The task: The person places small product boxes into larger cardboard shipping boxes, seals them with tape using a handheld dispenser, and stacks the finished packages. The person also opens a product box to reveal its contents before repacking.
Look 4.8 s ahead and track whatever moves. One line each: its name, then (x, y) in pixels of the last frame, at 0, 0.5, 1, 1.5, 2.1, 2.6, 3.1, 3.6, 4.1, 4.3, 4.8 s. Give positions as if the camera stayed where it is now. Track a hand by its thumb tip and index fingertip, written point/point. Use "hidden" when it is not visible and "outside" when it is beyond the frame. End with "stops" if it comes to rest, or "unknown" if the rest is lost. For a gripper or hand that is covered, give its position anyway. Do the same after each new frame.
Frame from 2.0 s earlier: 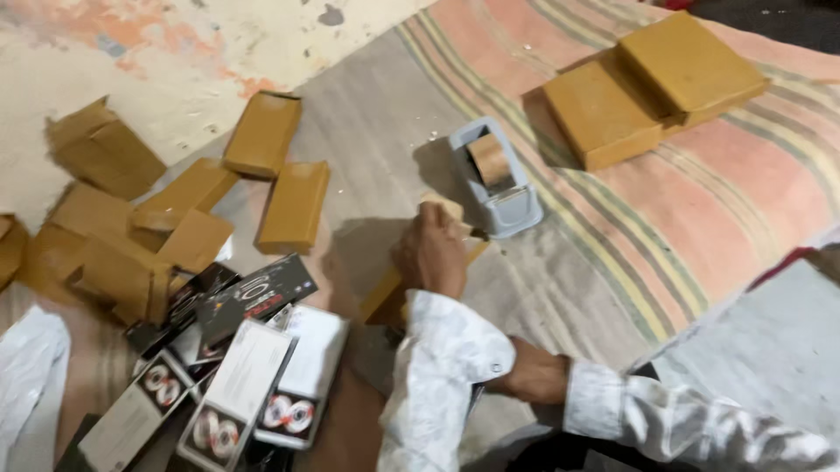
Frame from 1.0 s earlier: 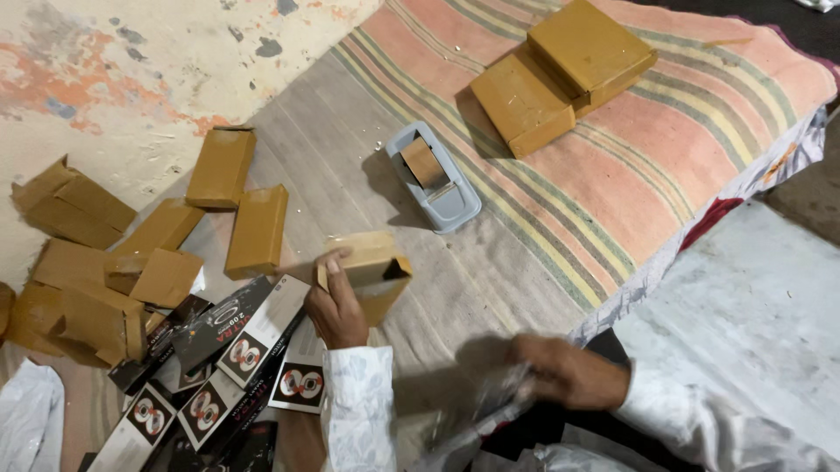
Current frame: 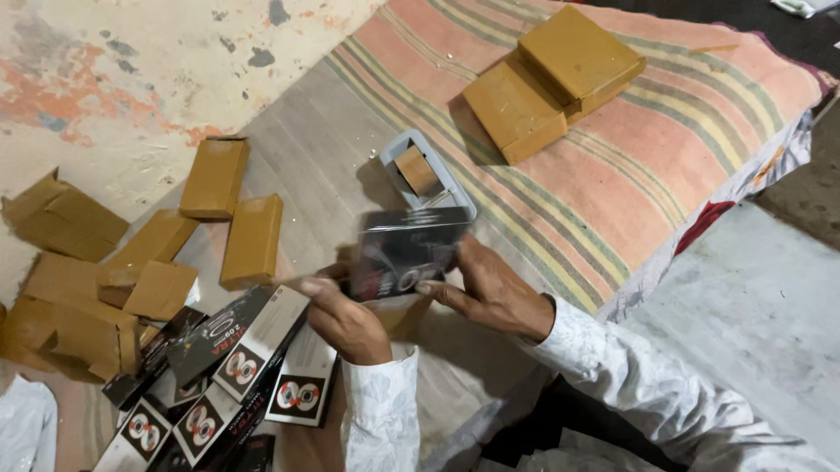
brown cardboard shipping box: (400, 315) (398, 305) (398, 307) (392, 316) (389, 314) (382, 306) (387, 327) (372, 336) stops
black smartwatch product box: (409, 253) (384, 287) (390, 289) hidden hidden hidden hidden hidden hidden hidden hidden
strip of clear tape: hidden hidden hidden hidden hidden hidden hidden hidden (441, 219) (447, 220) (449, 238)
left hand: (313, 286)/(341, 268) (339, 306)/(348, 282) (330, 310)/(321, 272) (337, 302)/(337, 280) (344, 313)/(344, 297) (438, 306)/(343, 278) (456, 294)/(425, 244) (439, 263)/(436, 229) (423, 215)/(431, 241) (438, 209)/(441, 219) (446, 232)/(439, 247)
right hand: (425, 293)/(422, 245) (407, 299)/(405, 261) (424, 253)/(423, 239) (410, 280)/(399, 264) (404, 305)/(401, 285) (429, 297)/(403, 299) (444, 178)/(456, 174) (429, 179)/(443, 185) (447, 213)/(456, 226) (450, 217)/(453, 226) (450, 237)/(455, 221)

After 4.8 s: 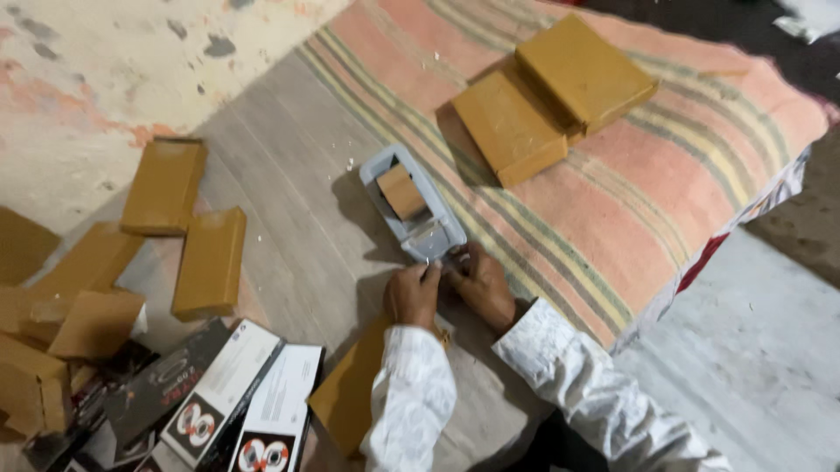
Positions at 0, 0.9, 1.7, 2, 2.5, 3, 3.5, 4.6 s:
brown cardboard shipping box: (357, 383) (400, 372) (379, 382) (379, 388) (360, 402) (360, 402) (362, 398) (361, 386)
strip of clear tape: (442, 266) (465, 327) (380, 334) (391, 347) (343, 367) (345, 384) stops
left hand: (440, 258)/(430, 274) (401, 343)/(366, 325) (365, 363)/(328, 344) (356, 362)/(332, 331) (324, 446)/(327, 354) (340, 433)/(330, 376) (353, 396)/(333, 388) (350, 404)/(307, 400)
right hand: (445, 266)/(451, 248) (490, 343)/(496, 279) (402, 344)/(413, 270) (412, 341)/(422, 269) (367, 357)/(382, 279) (370, 365)/(381, 281) (362, 378)/(377, 293) (331, 403)/(359, 351)

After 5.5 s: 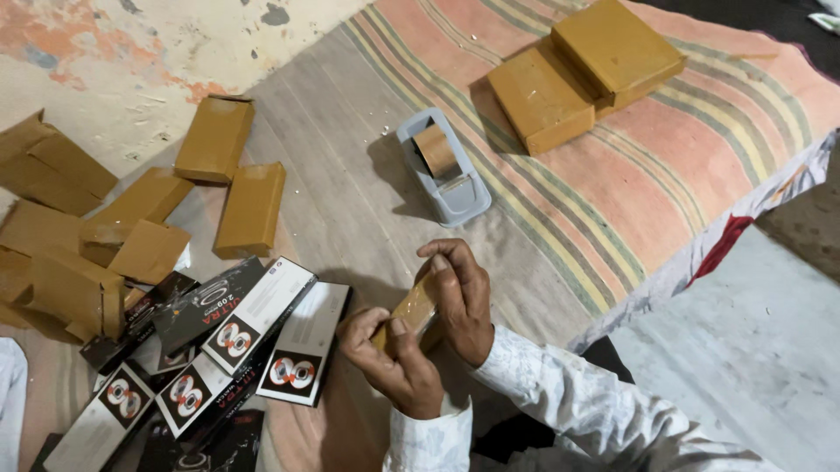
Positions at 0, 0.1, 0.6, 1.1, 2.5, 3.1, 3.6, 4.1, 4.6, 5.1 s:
brown cardboard shipping box: (417, 317) (425, 314) (386, 325) (425, 308) (407, 308) (425, 305) (429, 301) (426, 300) (425, 298) (472, 171)
left hand: (395, 321)/(378, 310) (399, 317)/(392, 289) (356, 294)/(340, 279) (375, 319)/(356, 300) (392, 319)/(364, 317) (406, 279)/(392, 284) (405, 278)/(390, 287) (399, 283)/(389, 288) (380, 284)/(368, 274) (364, 315)/(365, 312)
right hand: (442, 262)/(424, 256) (453, 259)/(427, 255) (426, 274)/(423, 285) (375, 318)/(387, 299) (440, 284)/(450, 247) (415, 286)/(432, 274) (414, 282)/(434, 266) (422, 281)/(431, 264) (461, 333)/(422, 274) (506, 235)/(520, 171)

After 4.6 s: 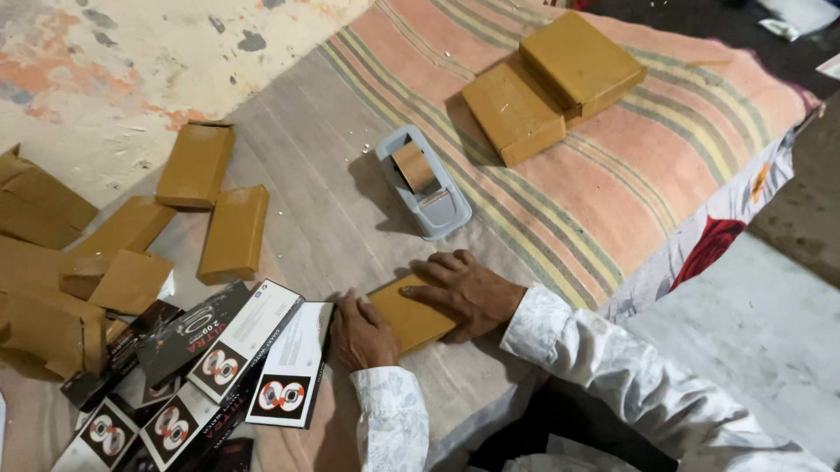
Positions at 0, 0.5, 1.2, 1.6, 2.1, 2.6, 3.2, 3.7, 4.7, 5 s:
brown cardboard shipping box: (409, 312) (446, 185) (516, 97) (527, 105) stops
brown cardboard shipping box: (232, 235) (232, 235) (232, 235) (232, 235) (235, 233) (319, 251) (415, 393) (459, 431) (455, 411) (465, 414)
left hand: (363, 300)/(351, 291) (348, 332)/(349, 329) (359, 328)/(354, 329) (349, 313)/(354, 328) (267, 266)/(210, 250) (290, 303)/(270, 281) (346, 357)/(359, 352) (386, 355)/(412, 381) (369, 365)/(363, 358) (433, 377)/(411, 373)
right hand: (444, 345)/(403, 288) (481, 245)/(490, 183) (513, 115)/(548, 77) (393, 344)/(390, 306) (394, 342)/(390, 316) (392, 341)/(394, 290) (420, 353)/(426, 352) (447, 376)/(415, 358) (426, 317)/(432, 331) (427, 324)/(436, 337)

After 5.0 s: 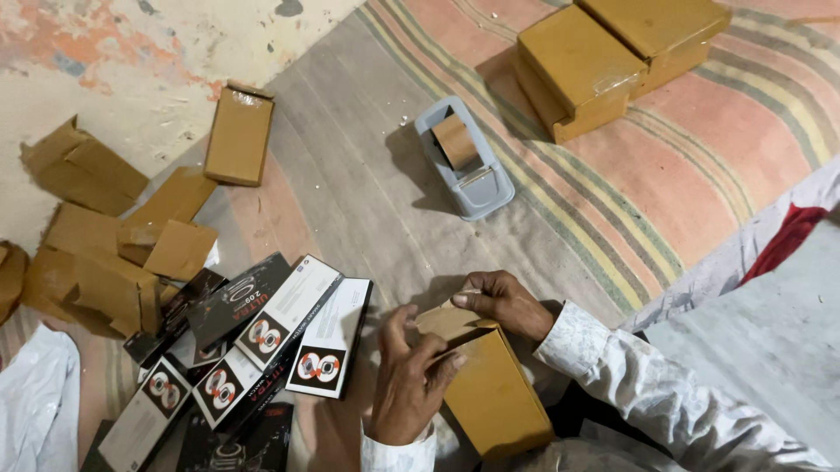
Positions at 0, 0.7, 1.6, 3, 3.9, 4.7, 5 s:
brown cardboard shipping box: (492, 389) (493, 388) (496, 385) (503, 384) (519, 387) (510, 387) (519, 381)
black smartwatch product box: (329, 338) (329, 338) (336, 321) (392, 309) (457, 282) (514, 262) (490, 252)
left hand: (460, 352)/(438, 345) (469, 363)/(443, 335) (363, 343)/(316, 319) (336, 329)/(337, 319) (404, 255)/(411, 222) (503, 207)/(521, 192) (454, 201)/(471, 184)
right hand: (456, 295)/(465, 308) (462, 310)/(462, 300) (480, 294)/(475, 293) (482, 286)/(484, 290) (489, 288)/(475, 288) (493, 291)/(489, 305) (493, 282)/(479, 286)

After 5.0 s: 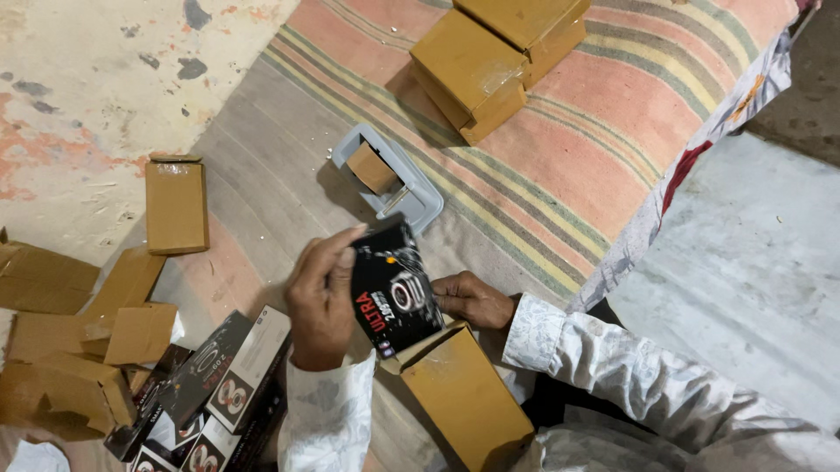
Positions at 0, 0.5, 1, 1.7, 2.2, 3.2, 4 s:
brown cardboard shipping box: (466, 397) (459, 394) (467, 394) (458, 398) (466, 404) (466, 403) (467, 416)
black smartwatch product box: (394, 288) (338, 301) (339, 325) (348, 317) (364, 326) hidden (421, 368)
left hand: (348, 249)/(362, 229) (257, 329)/(254, 304) (264, 346)/(260, 321) (264, 319)/(270, 297) (286, 312)/(293, 292) (427, 373)/(403, 355) (384, 377)/(399, 365)
right hand: (434, 303)/(422, 309) (427, 301)/(415, 303) (441, 309)/(446, 315) (446, 307)/(453, 312) (445, 311)/(452, 317) (427, 310)/(422, 299) (434, 336)/(424, 340)

